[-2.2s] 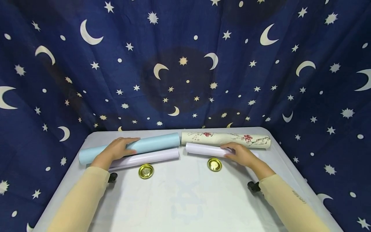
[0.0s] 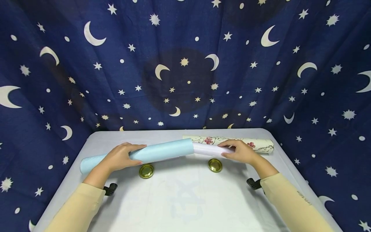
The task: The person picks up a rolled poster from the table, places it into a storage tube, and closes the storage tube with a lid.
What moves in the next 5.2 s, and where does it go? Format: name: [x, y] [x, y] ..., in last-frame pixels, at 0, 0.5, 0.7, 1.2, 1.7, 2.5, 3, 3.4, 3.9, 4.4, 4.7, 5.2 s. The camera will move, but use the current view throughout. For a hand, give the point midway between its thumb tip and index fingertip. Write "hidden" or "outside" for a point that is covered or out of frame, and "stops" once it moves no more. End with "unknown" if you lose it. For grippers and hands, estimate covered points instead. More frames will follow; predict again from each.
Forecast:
light blue storage tube: [138, 156] [139, 159] [139, 159] [141, 162] stops
rolled white poster: [219, 151] [216, 153] [215, 153] [210, 154] stops
left hand: [149, 155] [152, 158] [153, 159] [154, 161] stops
right hand: [226, 151] [224, 153] [223, 154] [220, 155] [216, 155] [214, 154] [221, 151] [228, 150] [233, 150] [231, 152] [229, 151] [225, 151]

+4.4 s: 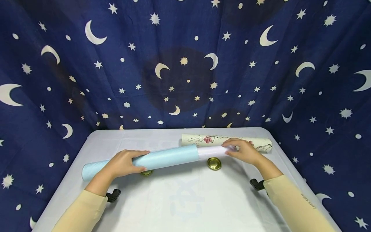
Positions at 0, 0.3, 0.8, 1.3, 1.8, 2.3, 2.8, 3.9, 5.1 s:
right hand: [230, 150] [228, 150] [224, 149] [221, 150] [218, 151] [216, 152] [219, 151] [226, 148] [220, 150]

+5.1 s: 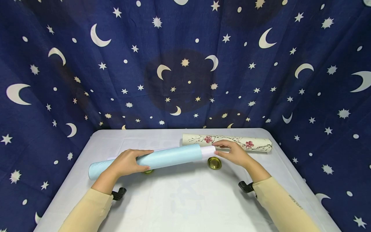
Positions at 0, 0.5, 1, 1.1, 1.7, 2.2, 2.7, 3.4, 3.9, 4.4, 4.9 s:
right hand: [220, 149] [217, 150] [215, 151] [215, 151] [211, 152] [212, 151] [217, 152] [223, 158] [224, 161] [222, 162] [220, 163]

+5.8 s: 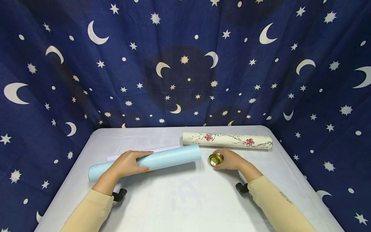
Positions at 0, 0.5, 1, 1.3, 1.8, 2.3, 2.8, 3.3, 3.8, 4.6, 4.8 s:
round gold lid: [216, 160] [218, 158] [217, 154] [216, 152] [214, 151] [212, 151] [208, 151] [206, 152] stops
right hand: [219, 162] [222, 159] [222, 155] [221, 153] [220, 151] [217, 151] [214, 152] [211, 153] [209, 155] stops

